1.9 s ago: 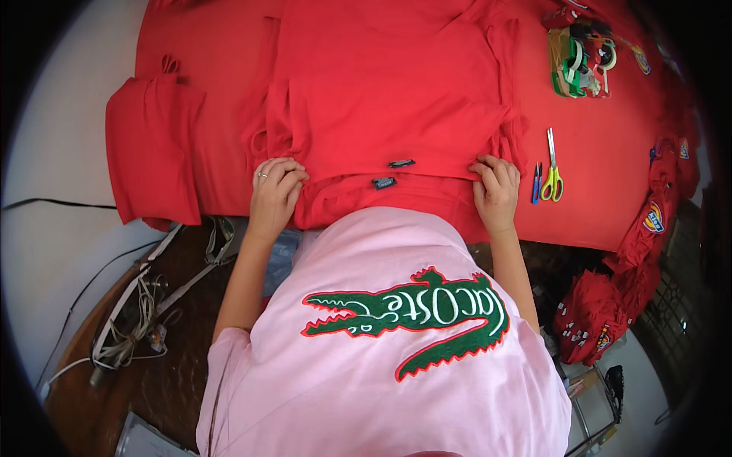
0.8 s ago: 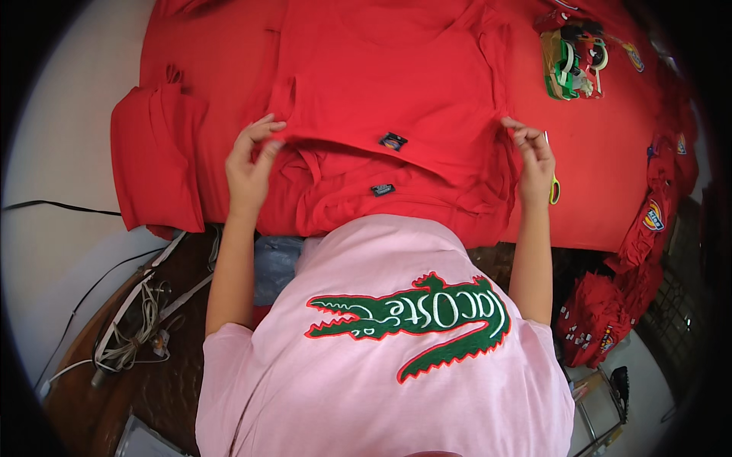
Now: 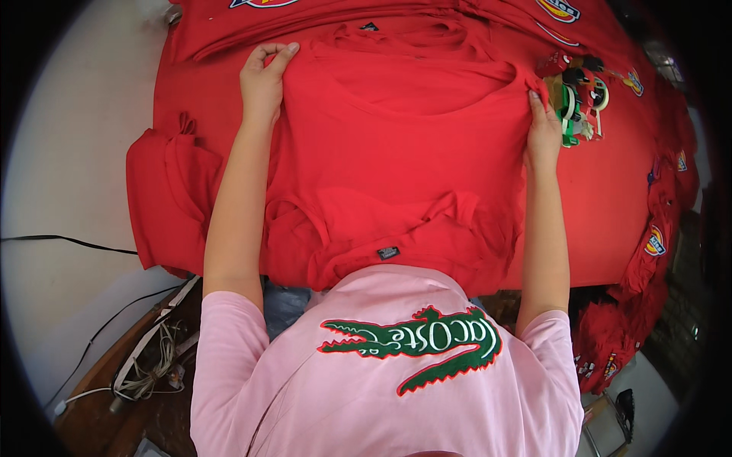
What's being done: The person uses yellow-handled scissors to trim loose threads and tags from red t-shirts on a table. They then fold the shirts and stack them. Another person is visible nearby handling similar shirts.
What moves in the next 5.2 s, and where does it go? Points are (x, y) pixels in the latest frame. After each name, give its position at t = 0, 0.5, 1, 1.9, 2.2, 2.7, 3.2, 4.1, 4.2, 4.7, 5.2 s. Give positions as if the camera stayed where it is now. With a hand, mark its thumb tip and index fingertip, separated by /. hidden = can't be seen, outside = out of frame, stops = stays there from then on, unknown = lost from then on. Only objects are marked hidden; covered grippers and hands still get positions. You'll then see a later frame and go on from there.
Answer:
red sleeveless shirt: (400, 143) (399, 145) (391, 187) (400, 218) stops
red sleeveless shirt: (400, 43) (400, 43) (400, 43) (395, 138) (392, 140) (399, 164) (410, 176) (391, 166) (391, 167) (399, 167) (405, 161)
left hand: (293, 47)/(289, 48) (295, 41)/(291, 43) (260, 160)/(291, 152) (303, 36)/(300, 36) (277, 28)/(274, 26) (241, 60)/(241, 57) (240, 133)/(239, 123) (303, 243)/(301, 239) (303, 242)/(301, 237) (293, 245)/(293, 240) (293, 128)/(288, 124)
right hand: (534, 96)/(528, 88) (534, 90)/(527, 84) (567, 166)/(536, 159) (486, 69)/(494, 62) (538, 69)/(536, 65) (588, 119)/(584, 114) (562, 181)/(565, 173) (491, 244)/(490, 242) (490, 244)/(489, 242) (498, 248)/(498, 243) (518, 127)/(518, 116)

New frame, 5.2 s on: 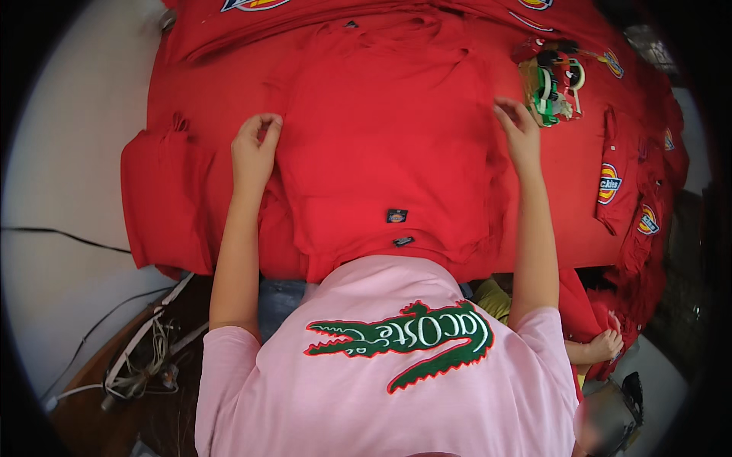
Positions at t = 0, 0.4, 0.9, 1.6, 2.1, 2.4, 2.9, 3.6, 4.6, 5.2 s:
red sleeveless shirt: (389, 149) (393, 132) (413, 139) (396, 158) (400, 132) (379, 124) (380, 122) (373, 121) (391, 139) (386, 139)
left hand: (280, 121)/(275, 119) (291, 96)/(283, 95) (309, 102)/(331, 108) (264, 104)/(307, 105) (222, 29)/(276, 26) (234, 57)/(269, 56) (233, 63)/(264, 58) (230, 65)/(259, 61) (244, 63)/(287, 52) (240, 69)/(269, 61)
right hand: (497, 110)/(497, 100) (466, 72)/(490, 63) (470, 73)/(487, 81) (449, 107)/(430, 110) (498, 36)/(469, 29) (477, 50)/(458, 47) (479, 58)/(461, 53) (476, 58)/(459, 54) (490, 65)/(470, 58) (487, 69)/(473, 65)

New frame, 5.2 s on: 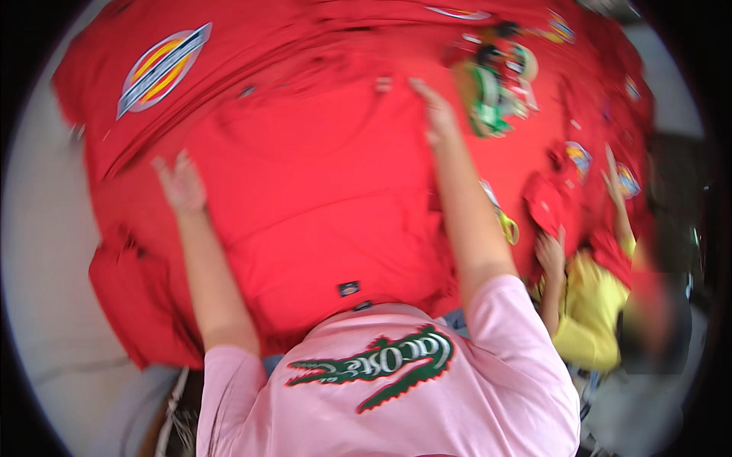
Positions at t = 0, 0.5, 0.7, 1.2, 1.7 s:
red sleeveless shirt: (320, 200) (315, 184) stops
right hand: (415, 84)/(399, 82) (404, 77)/(380, 77) stops

